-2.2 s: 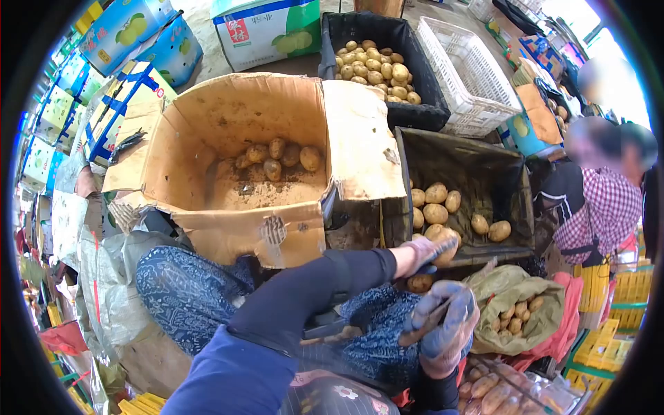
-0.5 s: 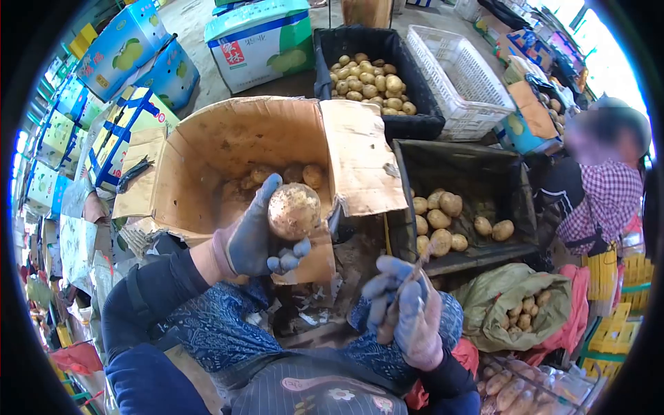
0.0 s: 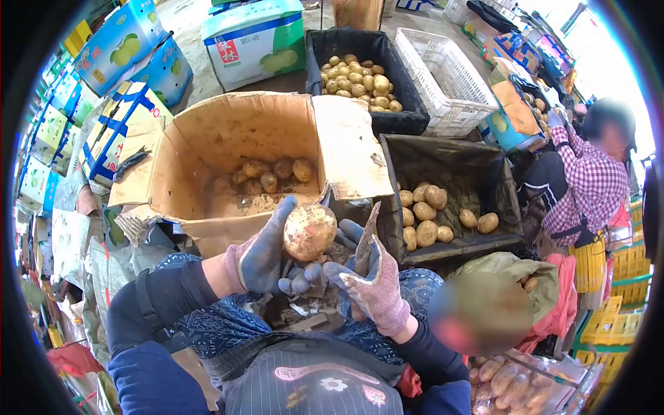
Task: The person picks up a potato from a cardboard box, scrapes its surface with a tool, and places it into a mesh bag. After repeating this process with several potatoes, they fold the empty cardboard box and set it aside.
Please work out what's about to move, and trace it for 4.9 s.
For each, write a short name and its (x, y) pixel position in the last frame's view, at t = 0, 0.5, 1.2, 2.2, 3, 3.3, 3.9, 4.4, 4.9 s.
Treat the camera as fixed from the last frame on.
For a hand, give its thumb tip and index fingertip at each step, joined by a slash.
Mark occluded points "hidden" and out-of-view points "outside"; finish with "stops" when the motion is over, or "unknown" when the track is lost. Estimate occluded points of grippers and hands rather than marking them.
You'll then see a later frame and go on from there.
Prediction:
scraping knife: (364, 252) (312, 287) (351, 230) hidden hidden hidden hidden (413, 217) (300, 269)
round muddy potato: (309, 231) (289, 227) (312, 226) hidden hidden hidden hidden hidden hidden
large round yellow potato: (302, 169) (302, 169) (302, 169) (302, 169) (305, 170) (306, 171) (278, 159) (270, 207) (271, 209)
left hand: (284, 196)/(333, 243) (279, 184)/(308, 239) (280, 197)/(322, 238) (203, 131)/(213, 134) (300, 171)/(307, 163) (310, 172)/(314, 168) (275, 128)/(291, 153) (234, 160)/(286, 175) (222, 187)/(273, 185)
right hand: (328, 270)/(349, 222) (295, 247)/(313, 213) (318, 250)/(332, 211) (402, 294)/(402, 294) (415, 244)/(429, 240) (416, 248)/(436, 242) (430, 253)/(435, 252) (421, 253)/(424, 219) (328, 299)/(317, 261)

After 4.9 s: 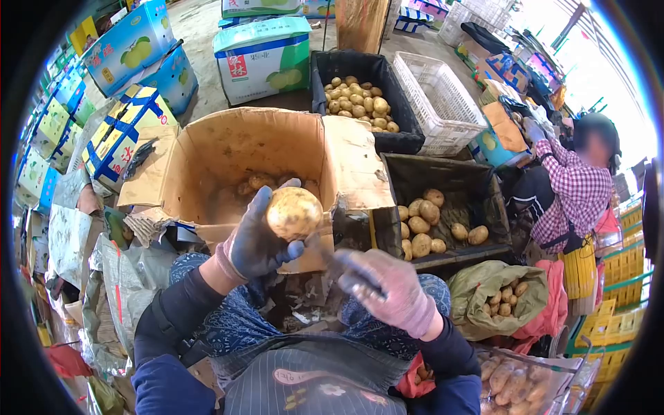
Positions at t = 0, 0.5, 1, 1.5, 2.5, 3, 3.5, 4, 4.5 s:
scraping knife: (330, 259) (334, 241) (328, 250) (359, 228) (387, 228) (433, 271) (424, 258) (414, 243) (403, 228)
large round yellow potato: (295, 213) (295, 229) (297, 226) (300, 236) (316, 225) (430, 241) (413, 225) stops
oblong dirt-speckled potato: (275, 193) (275, 193) (275, 193) (275, 193) (275, 193) (275, 193) (277, 186) (279, 184) (297, 206)
left hand: (261, 187)/(303, 190) (269, 198)/(311, 208) (274, 189)/(315, 209) (274, 193)/(317, 206) (315, 209)/(349, 235) (436, 241)/(425, 238) (279, 191)/(270, 178) (278, 193)/(277, 173) (276, 184)/(311, 205)
right hand: (354, 285)/(345, 252) (345, 267)/(343, 243) (346, 268)/(345, 241) (367, 251)/(366, 227) (394, 246)/(392, 227) (447, 249)/(449, 237) (447, 240)/(442, 232) (431, 223)/(421, 223) (405, 244)/(398, 230)

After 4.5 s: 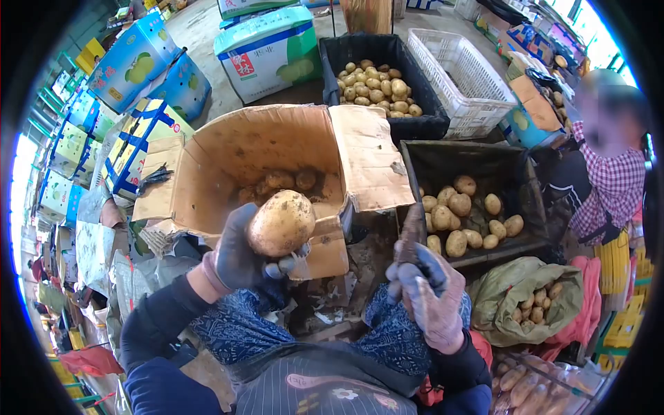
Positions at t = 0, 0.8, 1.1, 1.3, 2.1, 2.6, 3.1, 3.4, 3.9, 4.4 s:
scraping knife: (409, 244) (329, 263) (329, 272) (332, 268) (320, 265) (325, 252) (328, 259) (344, 259) (357, 254) (344, 252)
oblong dirt-speckled potato: (281, 223) (301, 248) (299, 250) (297, 253) (291, 254) (287, 248) (291, 252) (292, 257) (299, 268) (304, 266)
left hand: (252, 202)/(299, 219) (279, 230)/(316, 229) (278, 231)/(312, 225) (272, 227)/(313, 232) (272, 225)/(305, 234) (264, 217)/(304, 237) (284, 247)/(298, 229) (312, 281)/(287, 225) (308, 281)/(307, 245) (316, 314)/(303, 224)
right hand: (407, 267)/(405, 245) (342, 288)/(342, 264) (344, 296)/(342, 272) (353, 291)/(348, 264) (334, 289)/(330, 264) (339, 275)/(338, 252) (341, 282)/(343, 259) (353, 282)/(354, 258) (357, 267)/(351, 253) (343, 272)/(336, 258)

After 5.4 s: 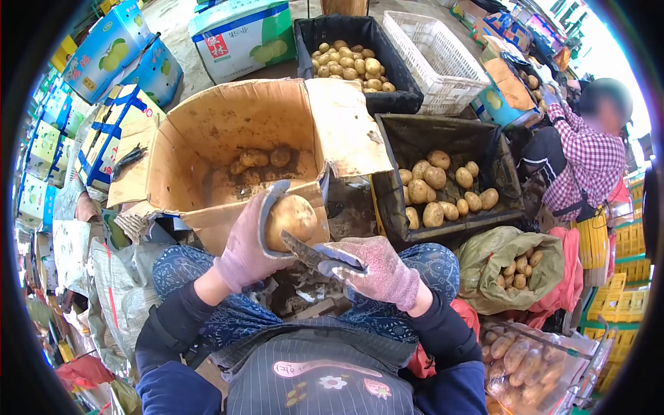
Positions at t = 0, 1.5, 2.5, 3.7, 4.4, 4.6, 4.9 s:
scraping knife: (309, 255) (314, 269) (448, 235) (333, 273) (292, 303) (314, 275) (307, 284)
oblong dirt-speckled potato: (290, 223) (310, 223) hidden hidden hidden hidden hidden
left hand: (299, 253)/(282, 184) (298, 197)/(324, 214) (343, 169)/(401, 196) (242, 254)/(294, 253) (233, 253)/(287, 246) (238, 253)/(300, 250) (230, 251)/(282, 243)
right hand: (333, 258)/(325, 235) (339, 285)/(330, 255) (462, 215)/(433, 195) (332, 268)/(338, 261) (292, 301)/(295, 286) (316, 278)/(319, 268) (307, 293)/(312, 281)

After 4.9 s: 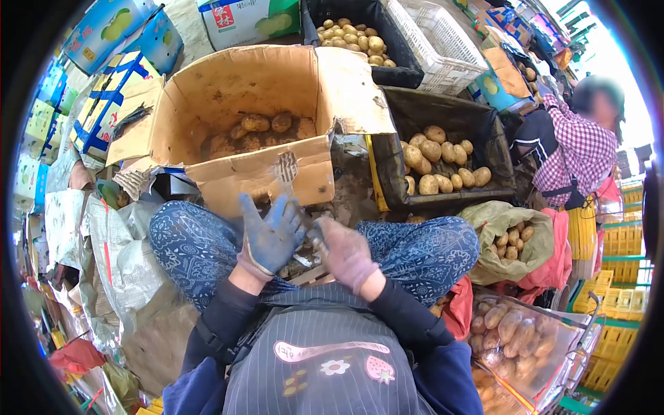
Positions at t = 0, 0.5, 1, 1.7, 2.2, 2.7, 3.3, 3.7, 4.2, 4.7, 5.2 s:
scraping knife: (314, 233) (313, 228) (338, 197) (335, 196) (376, 163) (373, 164) (366, 179) (362, 167) (371, 163) (472, 130) (454, 66)
long large potato: (255, 122) (255, 122) (255, 122) (255, 122) (257, 122) (260, 115) (283, 125) (310, 157) (328, 173) (457, 130) (452, 47)
elongated brownish potato: (238, 132) (238, 132) (238, 132) (238, 132) (238, 132) (238, 132) (238, 132) (238, 132) (238, 132) (246, 124) (257, 116)
left hand: (239, 196)/(290, 194) (242, 194)/(296, 190) (196, 122)/(221, 108) (241, 81)/(234, 81) (247, 127)/(251, 112) (260, 100)/(263, 109) (262, 99)/(295, 120) (306, 181)/(300, 104) (285, 164)/(283, 108) (240, 122)/(230, 118) (240, 135)/(233, 129)
right hand: (314, 242)/(320, 230) (315, 227)/(316, 220) (338, 180)/(335, 178) (331, 204)/(345, 177) (365, 165)/(380, 164) (361, 166)/(377, 167) (361, 185)/(356, 173) (366, 170)/(338, 172) (366, 176)/(352, 161) (477, 129)/(462, 126) (461, 46)/(454, 46)

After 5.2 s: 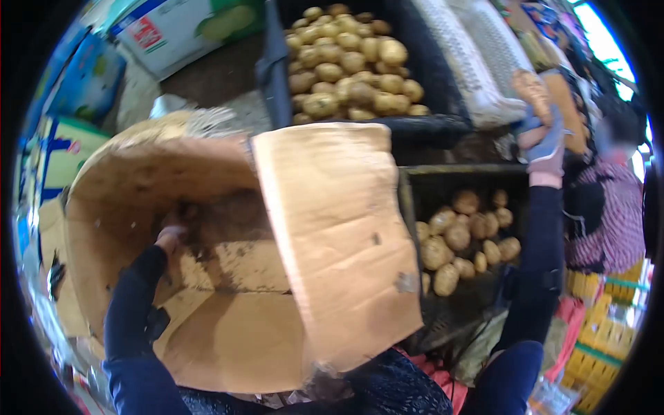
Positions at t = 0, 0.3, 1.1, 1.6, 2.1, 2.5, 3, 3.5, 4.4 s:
scraping knife: (532, 137) (514, 140) hidden outside outside outside outside outside hidden
elongated brownish potato: (195, 242) (204, 226) outside outside outside outside outside outside outside
round dark muddy potato: (242, 208) (242, 208) (242, 208) (242, 208) (242, 208) (242, 208) (242, 208) (242, 208) (242, 241)
left hand: (193, 217)/(183, 204) (196, 223)/(213, 223) unknown
right hand: (553, 107)/(540, 98) (533, 112)/(522, 107) unknown

